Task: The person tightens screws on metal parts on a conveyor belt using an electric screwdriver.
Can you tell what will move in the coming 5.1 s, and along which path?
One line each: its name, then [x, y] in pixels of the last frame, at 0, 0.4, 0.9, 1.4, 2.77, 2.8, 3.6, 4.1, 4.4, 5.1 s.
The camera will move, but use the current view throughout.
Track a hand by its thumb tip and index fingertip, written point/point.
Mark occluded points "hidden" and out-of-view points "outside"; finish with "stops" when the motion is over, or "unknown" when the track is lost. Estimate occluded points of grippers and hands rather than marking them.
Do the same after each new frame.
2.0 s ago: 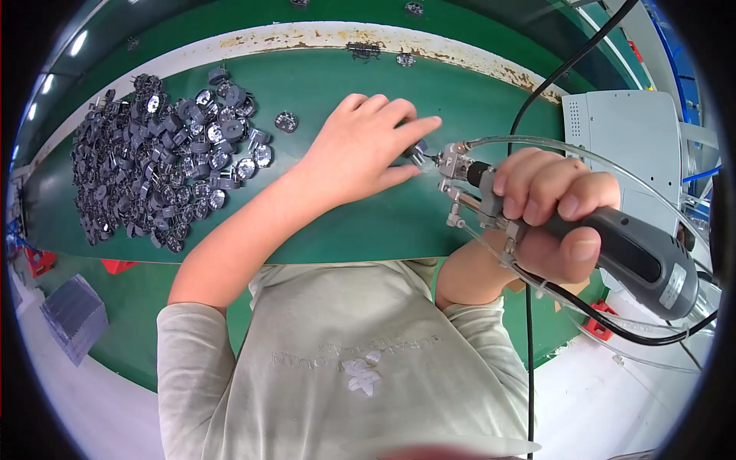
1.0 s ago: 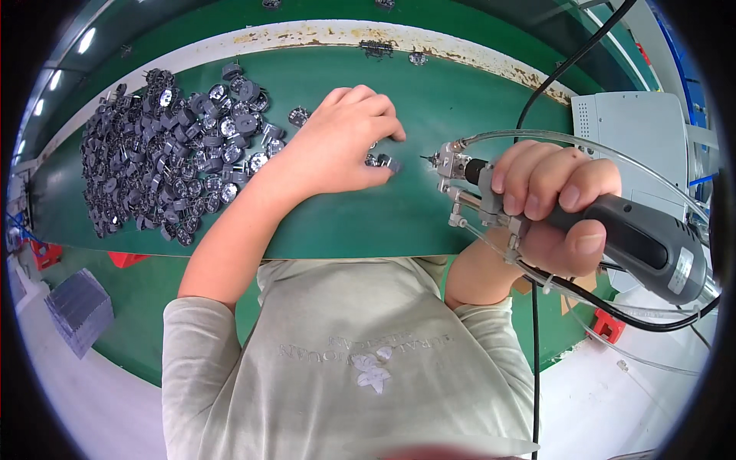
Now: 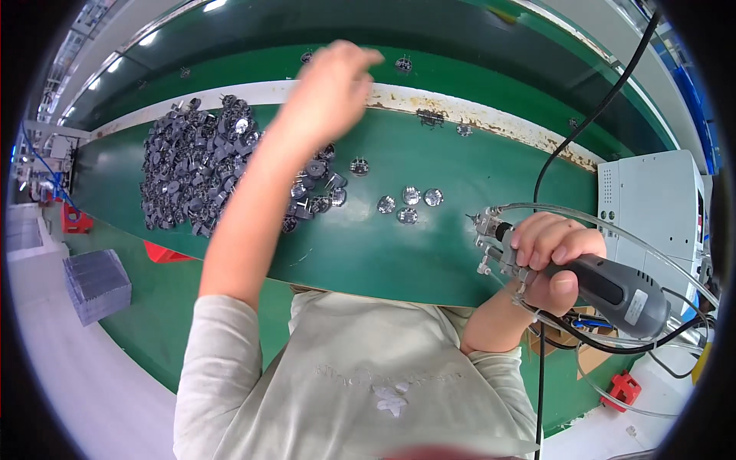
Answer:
gray electric screwdriver: [584, 273] [572, 271] [582, 278] [582, 266] [559, 254] [558, 254] [548, 251] [534, 249] [528, 233] [590, 250]
round black and metal plug part: [404, 64] [382, 64] [284, 109] hidden hidden hidden hidden hidden hidden hidden
round black and metal plug part: [434, 197] [434, 197] [434, 197] [434, 199] [441, 202] [440, 202] [433, 201] [426, 200] [423, 204] [347, 127]
left hand: [362, 81]/[370, 57] [373, 72]/[379, 50] [291, 111]/[291, 93] [423, 210]/[443, 190] [422, 215]/[440, 198] [422, 215]/[440, 199] [424, 214]/[440, 199] [426, 215]/[440, 200] [426, 216]/[436, 203] [410, 80]/[413, 49]
right hand: [549, 289]/[562, 254] [539, 285]/[547, 250] [549, 294]/[561, 257] [553, 289]/[562, 248] [524, 307]/[539, 244] [522, 307]/[539, 243] [534, 293]/[525, 240] [490, 260]/[507, 228] [456, 227]/[481, 220] [556, 271]/[562, 225]

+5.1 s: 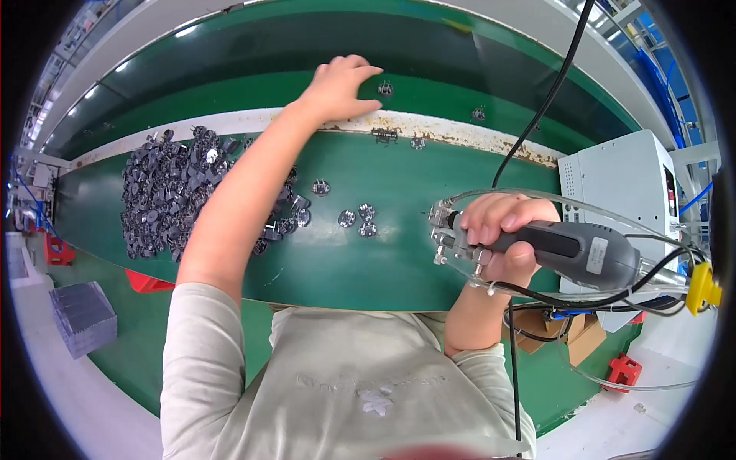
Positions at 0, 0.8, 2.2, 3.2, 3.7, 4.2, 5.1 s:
gray electric screwdriver: [541, 238] [519, 238] [515, 244] [541, 270] [544, 243] [533, 236] [526, 241]
round black and metal plug part: [290, 150] [218, 87] stops
round black and metal plug part: [385, 89] [397, 218] [391, 214] [396, 218] [265, 149] [188, 111] [188, 111]
round black and metal plug part: [478, 114] [478, 114] [478, 114] [478, 114] [356, 89] hidden hidden
round black and metal plug part: hidden [448, 100] [448, 100] [448, 100] [448, 100] [433, 92] [402, 215]
left hand: [367, 98]/[369, 68] [394, 230]/[399, 211] [394, 229]/[403, 212] [392, 220]/[397, 205] [360, 95]/[359, 77] [424, 110]/[424, 95] [401, 229]/[409, 209]
right hand: [506, 262]/[511, 219] [517, 271]/[499, 225] [499, 278]/[495, 238] [510, 311]/[518, 252] [479, 260]/[503, 231] [470, 247]/[500, 223] [495, 241]/[505, 225]

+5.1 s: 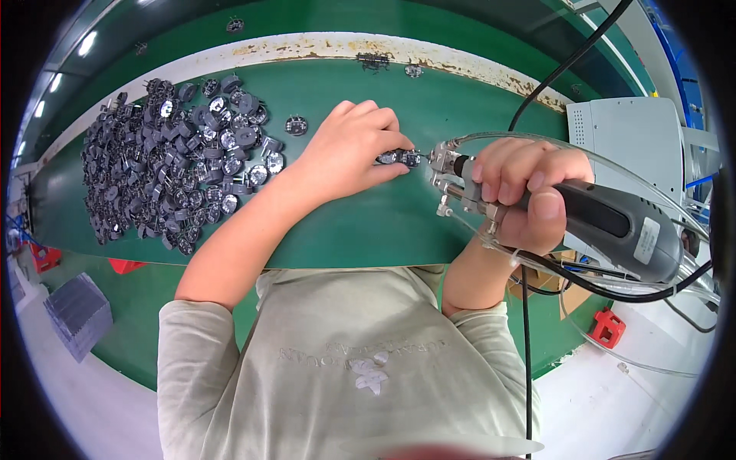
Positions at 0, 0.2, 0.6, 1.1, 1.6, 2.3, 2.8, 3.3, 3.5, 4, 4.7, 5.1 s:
gray electric screwdriver: [567, 205] [564, 204] [563, 205] [561, 208] [550, 180] [553, 221] [536, 217] [620, 243] [621, 231] [612, 220] [598, 196] [615, 242]
round black and metal plug part: [409, 158] [407, 157] [402, 155] [400, 155] [410, 161] [403, 151] [393, 155] [410, 169] [368, 41] outside outside hidden
round black and metal plug part: hidden hidden hidden hidden [520, 48] [520, 48] [520, 48] [520, 48] [520, 48] [520, 48] [494, 36] [494, 140]
left hand: [396, 171]/[405, 148] [397, 170]/[404, 148] [397, 169]/[405, 147] [398, 169]/[404, 149] [400, 170]/[404, 150] [397, 168]/[407, 150] [396, 168]/[406, 151] [399, 163]/[409, 146] [357, 61]/[357, 44] [441, 37]/[447, 10] [477, 49]/[481, 31] [485, 158]/[490, 130]
right hand: [533, 201]/[539, 179] [534, 207]/[536, 180] [535, 211]/[536, 184] [526, 210]/[536, 180] [469, 171]/[501, 161] [541, 257]/[535, 205] [481, 226]/[492, 193] [617, 295]/[607, 219] [609, 270]/[606, 200] [587, 236]/[588, 184] [571, 211]/[571, 164] [626, 283]/[620, 223]

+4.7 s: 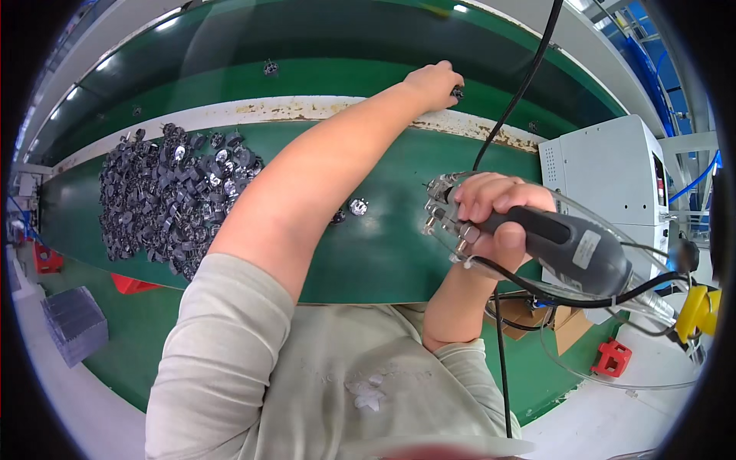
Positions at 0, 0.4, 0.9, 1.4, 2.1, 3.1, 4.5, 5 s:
gray electric screwdriver: [531, 227] [563, 267] [552, 253] [531, 250] [519, 245] [481, 229] [467, 240] [487, 241]
round black and metal plug part: [458, 92] [436, 189] [325, 170] [366, 208] [372, 205] [356, 201] [344, 202] [357, 217]
round black and metal plug part: [287, 179] [287, 179] [267, 181] hidden hidden hidden hidden hidden
round black and metal plug part: [322, 208] [322, 208] [262, 209] hidden hidden hidden hidden hidden
round black and metal plug part: [336, 199] [336, 199] [279, 195] hidden hidden hidden hidden hidden
round black and metal plug part: [338, 215] [338, 215] [282, 219] hidden hidden hidden hidden hidden
left hand: [454, 102]/[458, 85] [450, 206]/[453, 180] [365, 178]/[358, 153] [379, 217]/[381, 195] [381, 222]/[386, 203] [375, 218]/[381, 200] stops
right hand: [500, 243]/[508, 202] [578, 303]/[567, 249] [556, 279]/[547, 230] [534, 279]/[532, 232] [518, 279]/[518, 234] [462, 243]/[460, 218] [446, 262]/[448, 231] [445, 271]/[451, 231]

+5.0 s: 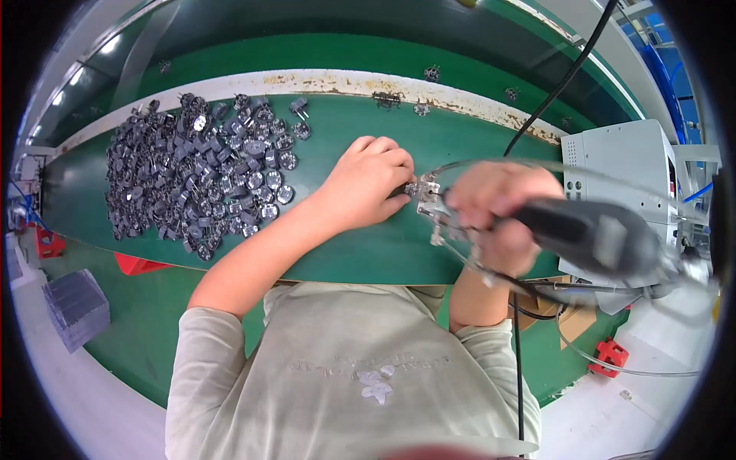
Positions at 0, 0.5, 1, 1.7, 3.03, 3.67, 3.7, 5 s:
gray electric screwdriver: [541, 219] [579, 230] [567, 218] [561, 225] [560, 240] [526, 220] [524, 219] [570, 229]
round black and metal plug part: [412, 189] [388, 105] [363, 32] stops
round black and metal plug part: [432, 72] [432, 72] [418, 119] [396, 184] [389, 187] stops
round black and metal plug part: [511, 94] [511, 94] [492, 80] [422, 177] [404, 184] [402, 176] [401, 176] hidden
left hand: [400, 197]/[407, 182] [374, 62]/[390, 32] [476, 86]/[482, 77] [403, 193]/[408, 168] [400, 197]/[408, 174] [400, 197]/[410, 177] [400, 197]/[410, 178] [358, 54]/[360, 36]
right hand: [504, 247]/[502, 208] [550, 257]/[550, 201] [547, 242]/[536, 190] [535, 230]/[541, 206] [543, 270]/[543, 226] [521, 248]/[504, 212] [519, 247]/[503, 212] [552, 258]/[539, 202]

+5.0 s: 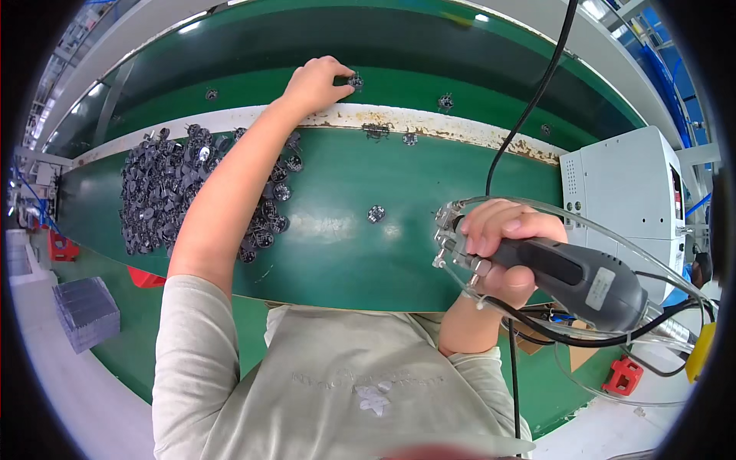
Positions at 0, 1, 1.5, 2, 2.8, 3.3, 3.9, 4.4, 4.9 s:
gray electric screwdriver: [541, 259] [534, 262] [538, 259] [527, 243] [497, 245] [493, 246] [524, 283] [490, 257] [470, 257]
round black and metal plug part: [355, 82] [394, 197] [393, 207] [400, 224] stops
left hand: [353, 86]/[354, 68] [396, 206]/[392, 187] [398, 219]/[394, 201] [395, 235]/[397, 210] [390, 234]/[398, 215] stops
right hand: [516, 290]/[510, 231] [505, 255]/[511, 238] [529, 267]/[550, 211] [522, 260]/[520, 198] [472, 245]/[483, 229] [460, 245]/[478, 230] [495, 297]/[510, 260] [470, 275]/[471, 244] [440, 278]/[455, 247]

